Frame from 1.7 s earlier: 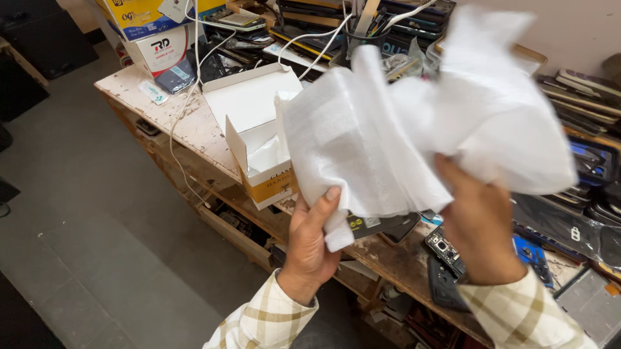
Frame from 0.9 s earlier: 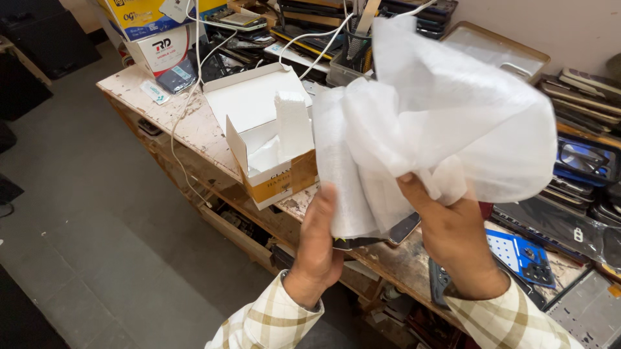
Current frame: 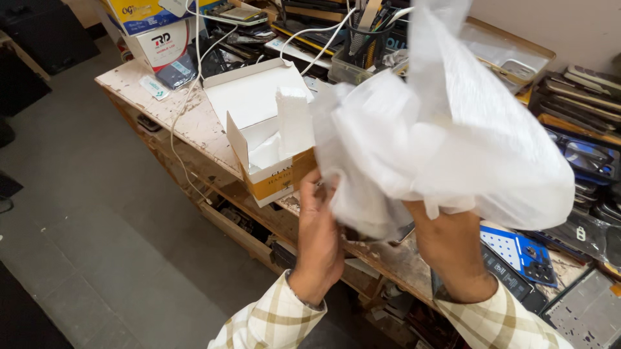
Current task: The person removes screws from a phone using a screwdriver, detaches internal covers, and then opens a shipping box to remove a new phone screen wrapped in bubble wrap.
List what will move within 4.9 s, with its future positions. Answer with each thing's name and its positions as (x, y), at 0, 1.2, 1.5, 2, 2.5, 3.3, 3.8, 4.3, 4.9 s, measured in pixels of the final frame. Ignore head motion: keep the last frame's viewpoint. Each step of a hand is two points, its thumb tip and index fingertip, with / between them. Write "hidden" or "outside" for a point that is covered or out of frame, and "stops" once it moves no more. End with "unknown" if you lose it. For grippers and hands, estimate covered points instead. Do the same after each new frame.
white foam wrapping sheet: (441, 141) (454, 114) (445, 120) (388, 146) (439, 123) (334, 136) (365, 103) (365, 108) (343, 32)
black ESD Plus box: hidden (344, 187) (360, 181) (353, 201) (362, 222) (327, 178) (344, 180) (346, 198) (293, 148)
left hand: (333, 184)/(334, 167) (370, 221)/(362, 183) (359, 216)/(362, 187) (354, 250)/(372, 202) (355, 264)/(365, 212) (331, 231)/(342, 190) (325, 230)/(336, 182) (316, 228)/(354, 208) (289, 207)/(262, 186)
right hand: (405, 191)/(409, 180) (428, 170)/(438, 136) (437, 156)/(431, 135) (392, 186)/(376, 183) (501, 78)/(488, 64) (376, 186)/(365, 170) (393, 149)/(386, 131) (403, 112)/(400, 88) (374, 21)/outside

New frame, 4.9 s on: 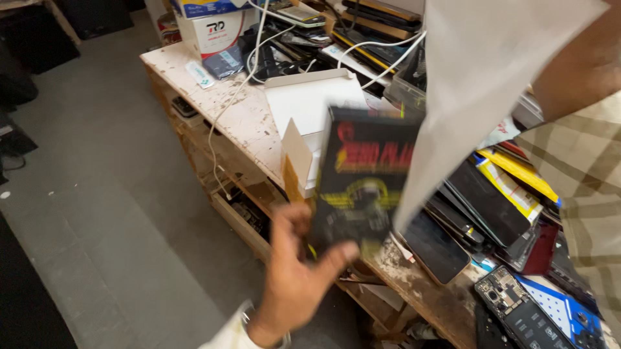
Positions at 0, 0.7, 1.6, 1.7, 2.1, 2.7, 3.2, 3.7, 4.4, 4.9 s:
white foam wrapping sheet: (485, 78) (362, 175) (350, 174) (337, 166) (335, 109) (347, 158) stops
black ESD Plus box: (367, 182) (273, 58) (267, 80) (254, 77) (227, 52) (292, 113) (532, 248) outside (609, 344) outside
white and orange cardboard box: (306, 141) (306, 141) (306, 141) (306, 141) (351, 102) (349, 149) stops
left hand: (354, 249)/(323, 218) (291, 111)/(285, 89) (314, 139)/(297, 114) (301, 129)/(287, 104) (278, 121)/(267, 97) (303, 156)/(309, 141) (520, 289)/(509, 277) outside outside outside
right hand: (498, 63)/(517, 10) (369, 164)/(359, 148) (342, 166)/(346, 143) (331, 197)/(328, 150) (304, 182)/(304, 133) (386, 189)/(391, 145) (581, 314)/(565, 267) outside outside outside

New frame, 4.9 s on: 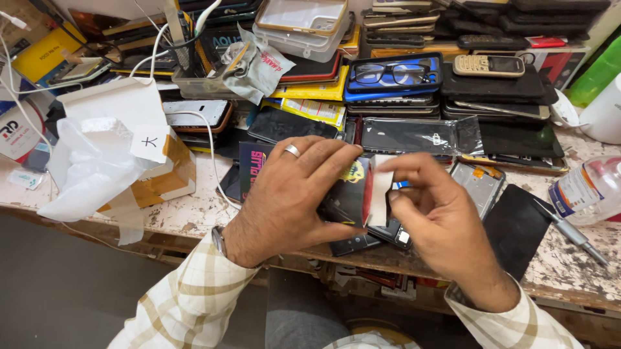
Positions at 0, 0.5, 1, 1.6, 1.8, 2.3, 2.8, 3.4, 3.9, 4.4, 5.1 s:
black ESD Plus box: (306, 184) (291, 176) (211, 141) (83, 95) (113, 99) (100, 106) stops
red bubble wrap sleeve: (368, 192) (366, 156) (364, 128) (378, 140) (379, 144) (359, 163) (323, 178) (305, 167) (314, 172) (314, 170) (276, 158)
copper-backed phone screen: hidden hidden hidden hidden hidden hidden hidden (320, 176) (327, 180) (343, 184) (391, 194)
left hand: (355, 231)/(356, 144) (345, 221)/(344, 138) (286, 174)/(267, 86) (187, 125)/(141, 36) (187, 127)/(151, 63) (263, 127)/(270, 101) (261, 155)/(307, 124) (235, 156)/(312, 120) (248, 158)/(308, 122) (234, 155)/(293, 116) (180, 153)/(231, 114)
right hand: (388, 197)/(379, 171) (370, 189)/(370, 182) (392, 132)/(416, 100) (427, 147)/(445, 119) (428, 154)/(448, 122) (416, 206)/(421, 199) (399, 214)/(409, 192) (387, 219)/(381, 215) (395, 219)/(388, 212) (408, 210)/(402, 204) (452, 213)/(447, 200)

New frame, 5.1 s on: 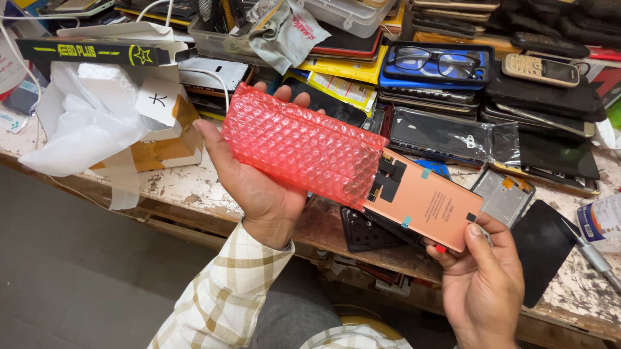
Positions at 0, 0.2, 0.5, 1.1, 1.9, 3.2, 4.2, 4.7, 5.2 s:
red bubble wrap sleeve: (303, 145) (303, 149) (296, 146) (302, 148) (294, 165) (301, 198) (321, 156) (308, 137) (307, 100)
copper-backed phone screen: (412, 199) (428, 198) (431, 199) (431, 200) (407, 208) (404, 220) (421, 215) (381, 174) (373, 119)
left hand: (195, 125)/(259, 87) (197, 129)/(257, 94) (192, 132)/(250, 96) (196, 132)/(257, 94) (202, 151)/(253, 113) (350, 225)/(349, 198) (343, 212)/(342, 180) (322, 161)/(329, 163) (304, 121)/(319, 122)
right hand: (478, 229)/(473, 215) (490, 234)/(486, 221) (496, 236)/(491, 222) (497, 235)/(492, 222) (474, 234)/(471, 218) (438, 235)/(449, 213) (438, 236)/(451, 228) (404, 176)/(409, 170) (415, 120)/(414, 103)

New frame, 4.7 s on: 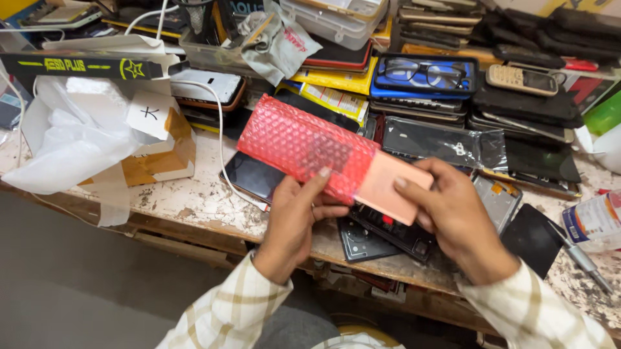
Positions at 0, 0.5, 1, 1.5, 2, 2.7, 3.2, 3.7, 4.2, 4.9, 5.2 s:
red bubble wrap sleeve: (307, 148) (304, 112) stops
copper-backed phone screen: (378, 182) (368, 130) (378, 120) stops
opened phone with exposed battery: (393, 233) (393, 233) (389, 217) (385, 211) (388, 212) (407, 193) (399, 192) (383, 175) (387, 178) (372, 179) (378, 183)
silver screwdriver: (580, 258) (580, 258) (580, 258) (580, 258) (580, 258) (580, 258) (580, 258) (581, 257) (591, 251) (444, 246) (439, 244)
left hand: (320, 171)/(326, 172) (302, 132)/(315, 133) (321, 144)/(326, 134) (314, 177)/(320, 159) (309, 210)/(316, 190) (348, 195)/(396, 177) (345, 191)/(400, 182) (329, 158)/(407, 171) (340, 158)/(410, 170) (336, 166)/(398, 171) (344, 171)/(400, 175)
right hand: (400, 184)/(404, 178) (408, 130)/(406, 113) (396, 259)/(406, 193) (396, 259)/(401, 190) (400, 254)/(411, 194) (445, 227)/(426, 180) (381, 254)/(413, 206) (588, 269)/(605, 266) (584, 267)/(595, 259) (448, 252)/(455, 240) (441, 243)/(450, 236)

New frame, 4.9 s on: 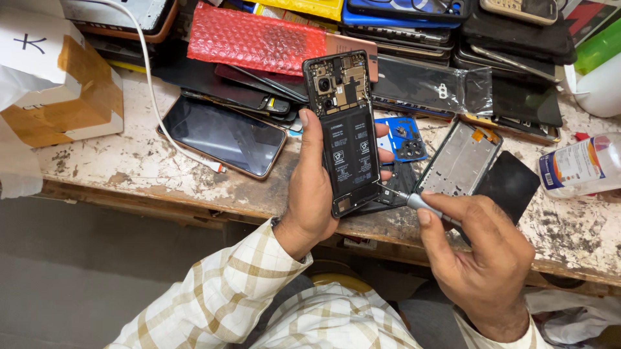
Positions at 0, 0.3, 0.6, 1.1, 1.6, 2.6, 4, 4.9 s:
opened phone with exposed battery: (343, 134) (350, 137) (348, 138) (351, 139) (349, 139) (365, 160) (336, 143) (332, 140)
silver screwdriver: (422, 204) (416, 202) (417, 201) (423, 201) (429, 202) (408, 201) (408, 216) (413, 211)
left hand: (299, 114)/(374, 119) (310, 120)/(376, 124) (308, 120)/(375, 121) (312, 117)/(378, 123) (312, 116)/(375, 122) (339, 133)/(384, 155) (293, 118)/(370, 132) (289, 118)/(363, 128)
right hand: (425, 211)/(434, 197) (419, 201)/(429, 193) (423, 203)/(426, 182) (423, 213)/(428, 188) (408, 222)/(436, 190) (411, 217)/(409, 200) (407, 223)/(418, 207) (408, 231)/(420, 202)

